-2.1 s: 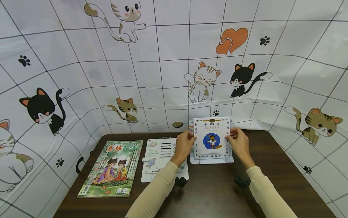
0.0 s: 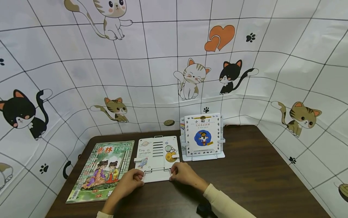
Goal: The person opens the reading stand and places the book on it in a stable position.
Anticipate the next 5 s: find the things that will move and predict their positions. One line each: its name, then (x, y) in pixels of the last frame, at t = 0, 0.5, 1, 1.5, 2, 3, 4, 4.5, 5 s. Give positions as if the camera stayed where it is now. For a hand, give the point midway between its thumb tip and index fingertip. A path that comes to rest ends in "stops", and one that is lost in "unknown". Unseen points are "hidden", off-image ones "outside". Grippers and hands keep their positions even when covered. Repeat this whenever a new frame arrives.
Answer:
white folding reading stand with space cartoons: (158, 157) (158, 158) (158, 157) (158, 157) (158, 158) (157, 158) (158, 155) (156, 153) (153, 152)
left hand: (143, 179) (142, 180) (142, 181) (142, 181) (132, 165) (133, 152) (135, 149) (133, 146) (131, 143)
right hand: (169, 176) (170, 177) (169, 177) (170, 177) (178, 163) (178, 158) (177, 156) (175, 153) (174, 149)

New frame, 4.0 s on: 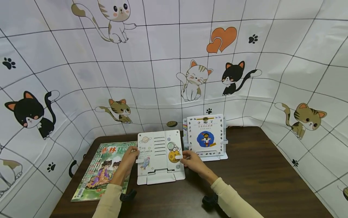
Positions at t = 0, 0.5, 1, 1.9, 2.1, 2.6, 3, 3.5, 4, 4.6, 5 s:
white folding reading stand with space cartoons: (160, 156) (158, 154) (156, 153) (154, 151) (151, 150) (145, 151) (143, 148) stops
left hand: (138, 149) (136, 146) (135, 143) (135, 136) (135, 133) (138, 127) (139, 124) (135, 134) (140, 145) (135, 144) (134, 144)
right hand: (179, 157) (178, 154) (176, 150) (168, 150) (163, 152) (148, 157) (141, 157) (141, 156) (143, 155) (173, 154) (173, 152)

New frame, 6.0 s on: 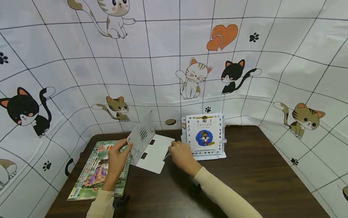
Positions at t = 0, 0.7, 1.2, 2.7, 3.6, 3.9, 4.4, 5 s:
white folding reading stand with space cartoons: (144, 144) (155, 142) (158, 143) (159, 150) (158, 151) (159, 151) (158, 151) (156, 152)
left hand: (130, 140) (132, 133) (132, 132) (136, 141) (135, 142) (134, 143) (134, 144) (131, 151)
right hand: (170, 151) (158, 159) (148, 159) (164, 159) (170, 151) (179, 135) (176, 135) (173, 129)

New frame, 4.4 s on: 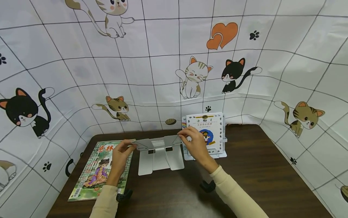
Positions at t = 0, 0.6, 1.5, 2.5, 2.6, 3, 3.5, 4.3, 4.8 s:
white folding reading stand with space cartoons: (159, 151) (156, 151) (158, 154) (157, 157) (156, 157) (156, 157) (155, 154) (156, 143) (157, 141)
left hand: (134, 144) (132, 151) (162, 167) (151, 131) (153, 131) (153, 133) (145, 131) (137, 134) (136, 134)
right hand: (177, 135) (173, 129) (157, 124) (160, 171) (159, 172) (159, 173) (166, 163) (176, 137) (176, 132)

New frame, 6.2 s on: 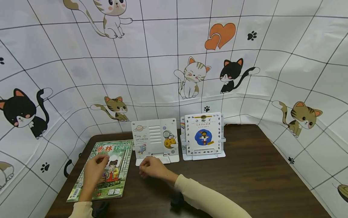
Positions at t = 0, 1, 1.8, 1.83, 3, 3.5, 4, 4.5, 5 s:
green illustrated magazine: (104, 169) (104, 168) (106, 171) (106, 171) (97, 163) (106, 150) (121, 135) (134, 123) (148, 115)
left hand: (107, 155) (85, 163) (81, 164) (81, 164) (70, 160) (77, 150) (95, 138) (110, 126) (125, 119)
right hand: (138, 168) (126, 167) (130, 166) (130, 166) (126, 165) (134, 152) (148, 136) (160, 128) (170, 120)

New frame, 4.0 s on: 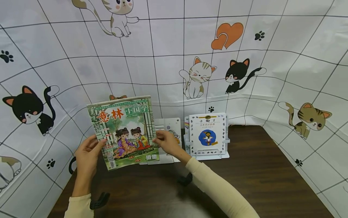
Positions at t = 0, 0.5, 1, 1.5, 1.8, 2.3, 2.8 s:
green illustrated magazine: (126, 134) (139, 122) (152, 115) (156, 120) (154, 123) (155, 128) hidden
left hand: (100, 136) (115, 125) (129, 118) (133, 120) (133, 123) (135, 128) unknown
right hand: (152, 136) (164, 127) (175, 120) (177, 126) (175, 128) (175, 131) unknown

